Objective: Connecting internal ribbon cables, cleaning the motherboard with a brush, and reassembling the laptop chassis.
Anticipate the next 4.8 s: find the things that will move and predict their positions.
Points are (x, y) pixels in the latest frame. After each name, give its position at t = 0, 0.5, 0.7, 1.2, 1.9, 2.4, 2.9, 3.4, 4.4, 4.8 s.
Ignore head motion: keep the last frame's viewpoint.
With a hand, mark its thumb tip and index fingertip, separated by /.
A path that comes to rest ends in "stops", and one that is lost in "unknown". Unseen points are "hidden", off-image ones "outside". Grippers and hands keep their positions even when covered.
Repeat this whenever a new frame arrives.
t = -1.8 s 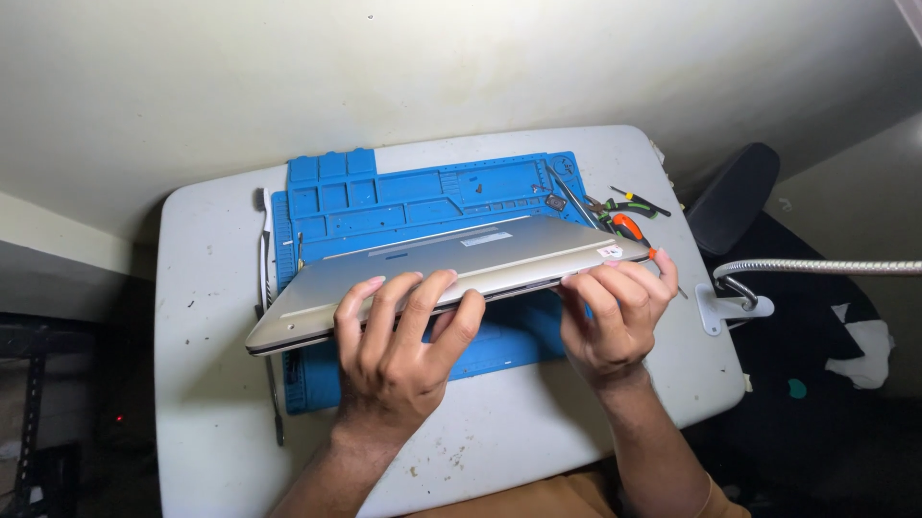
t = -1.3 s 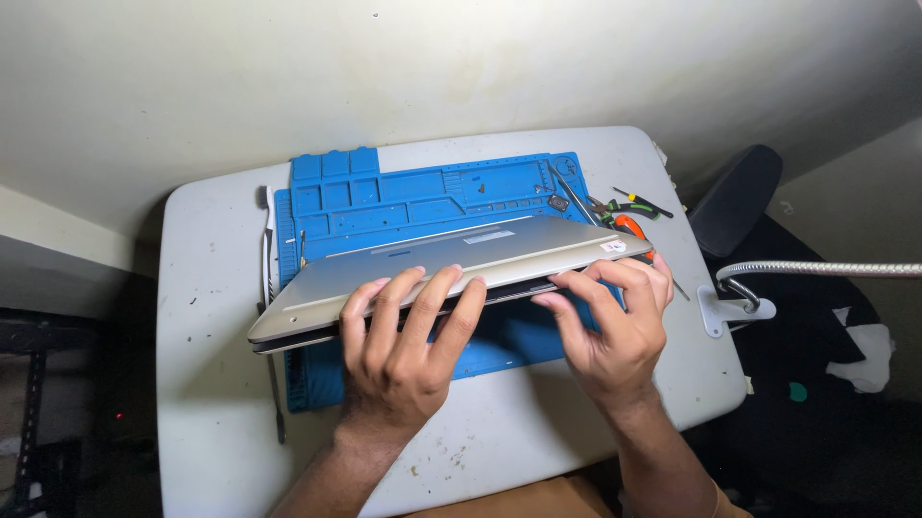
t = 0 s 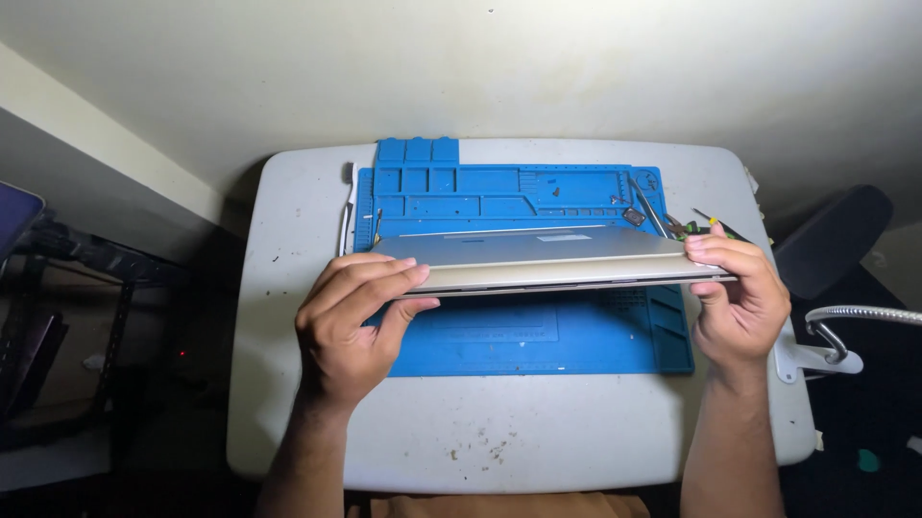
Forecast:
silver laptop: (536, 262) (535, 257) (536, 254) (535, 251) (539, 238) (543, 230) (549, 233) (550, 231) (544, 244) (536, 252)
left hand: (434, 288)/(423, 274) (453, 293)/(443, 264) (447, 278)/(451, 252) (440, 267)/(450, 248) (416, 218)/(462, 208) (428, 212)/(459, 217) (421, 219)/(464, 219) (425, 221)/(466, 213) (410, 232)/(457, 232) (407, 244)/(460, 242)
right hand: (697, 283)/(695, 258) (702, 283)/(682, 274) (701, 287)/(647, 270) (648, 271)/(652, 269) (649, 256)/(638, 254) (730, 229)/(764, 213) (726, 224)/(725, 199) (730, 215)/(736, 213) (723, 216)/(708, 216) (680, 232)/(676, 213)

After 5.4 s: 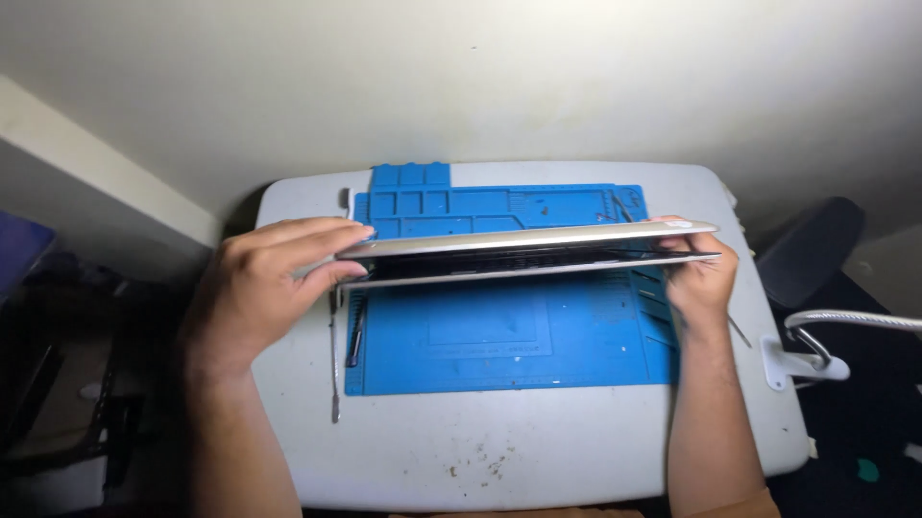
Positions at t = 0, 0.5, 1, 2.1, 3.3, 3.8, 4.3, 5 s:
silver laptop: (513, 255) (516, 258) (533, 250) (530, 241) (506, 326) (505, 317) stops
black precision screwdriver: (357, 324) (357, 324) (357, 324) (357, 324) (357, 324) (357, 324) (362, 280) (462, 337)
left hand: (363, 269)/(368, 233) (369, 263)/(366, 241) (374, 267)/(373, 236) (333, 282)/(368, 234) (388, 410)/(397, 389) (371, 334)/(361, 318) (365, 306)/(362, 292) (445, 370)/(452, 354)
right hand: (669, 230)/(658, 234) (669, 230)/(658, 229) (674, 229)/(669, 220) (640, 240)/(649, 197) (610, 422)/(602, 358) (611, 396)/(611, 342) (548, 380)/(537, 351) (488, 341)/(495, 323)

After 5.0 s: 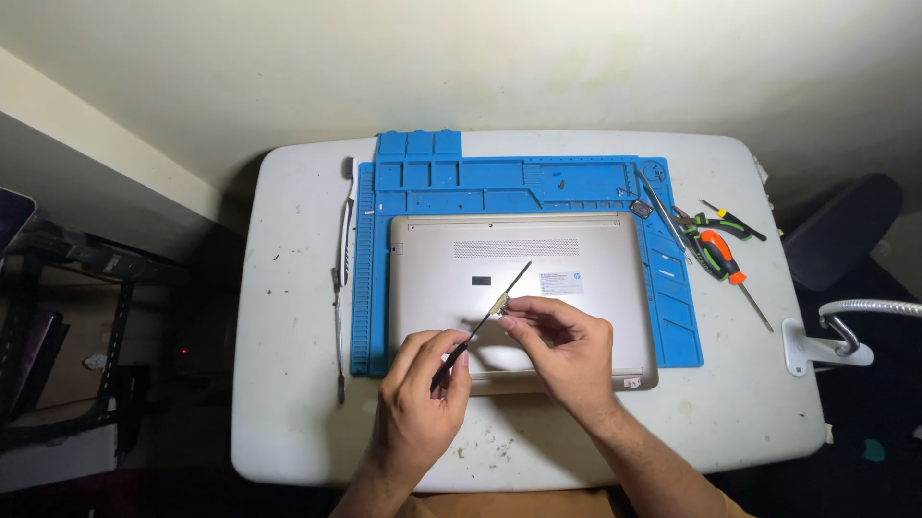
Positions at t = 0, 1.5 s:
black precision screwdriver: (481, 325) (503, 328)
right hand: (503, 324)/(511, 305) (552, 306)/(558, 299)

